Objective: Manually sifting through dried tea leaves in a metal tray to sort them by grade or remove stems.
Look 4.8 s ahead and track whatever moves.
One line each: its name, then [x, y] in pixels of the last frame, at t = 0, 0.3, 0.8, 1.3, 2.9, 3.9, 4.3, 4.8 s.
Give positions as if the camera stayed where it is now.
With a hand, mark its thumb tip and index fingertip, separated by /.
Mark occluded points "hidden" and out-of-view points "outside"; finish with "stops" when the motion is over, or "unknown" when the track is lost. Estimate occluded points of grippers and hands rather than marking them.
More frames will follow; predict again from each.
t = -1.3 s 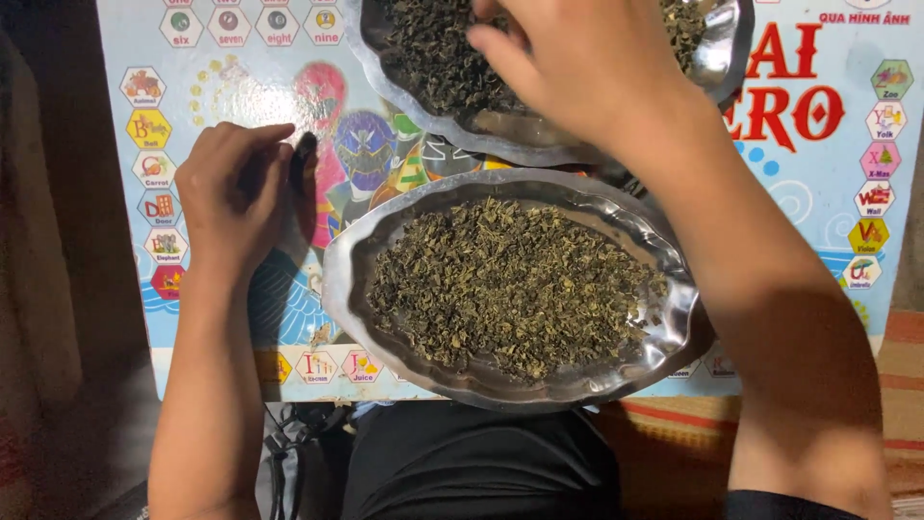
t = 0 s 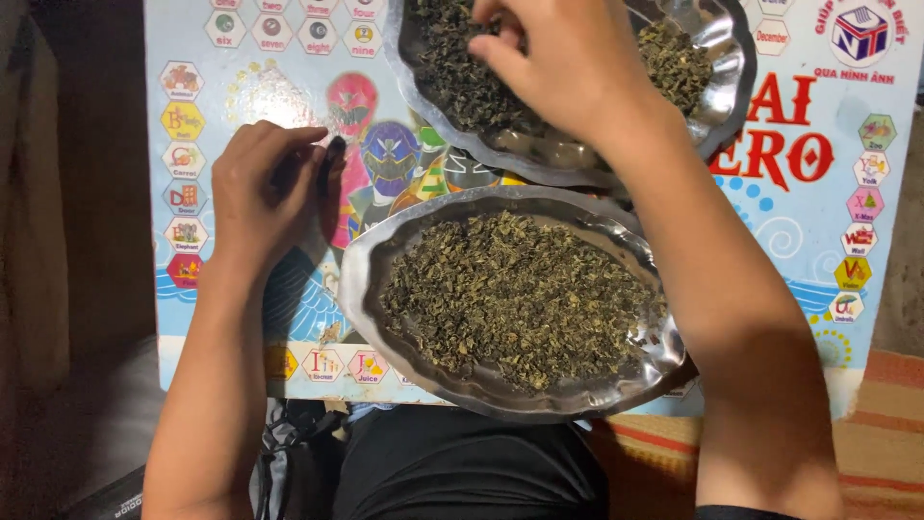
pile of small green dried tea leaves: [520, 296] [520, 296] [520, 296] [520, 296] [520, 296] [518, 291] [508, 286] [501, 286]
left hand: [317, 151]/[324, 137] [344, 206]/[353, 190] [447, 263]/[442, 254] [441, 257]/[434, 258] [570, 32]/[568, 33] [299, 54]/[290, 76] [301, 58]/[296, 72] [303, 59]/[298, 77]
right hand: [482, 46]/[488, 31] [606, 107]/[614, 97] [674, 154]/[680, 145] [712, 143]/[722, 133] [722, 143]/[729, 143] [488, 377]/[471, 374] [547, 298]/[540, 286] [560, 287]/[566, 275]

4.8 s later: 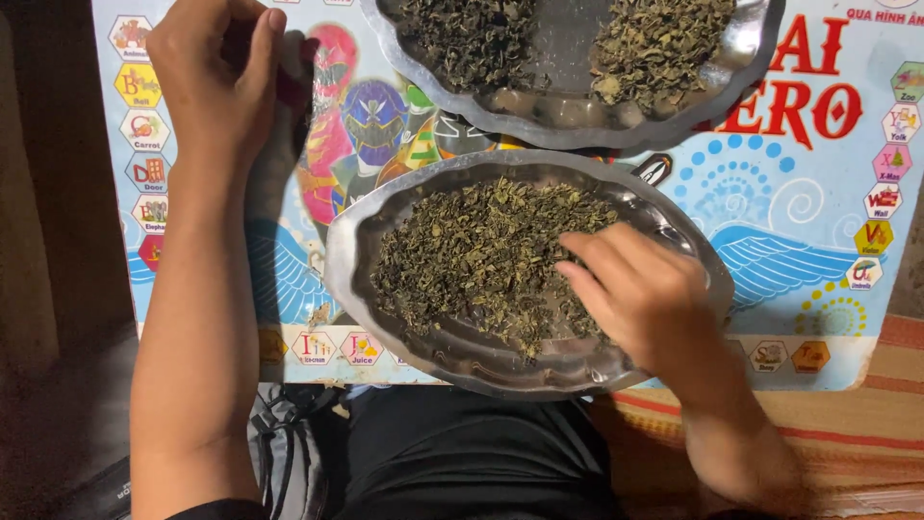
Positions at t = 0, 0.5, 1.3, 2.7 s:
pile of small green dried tea leaves: [498, 263] [502, 260] [522, 263] [522, 263]
right hand: [561, 266]/[567, 252] [552, 289]/[552, 281] [531, 112]/[526, 118] [556, 28]/[549, 32]

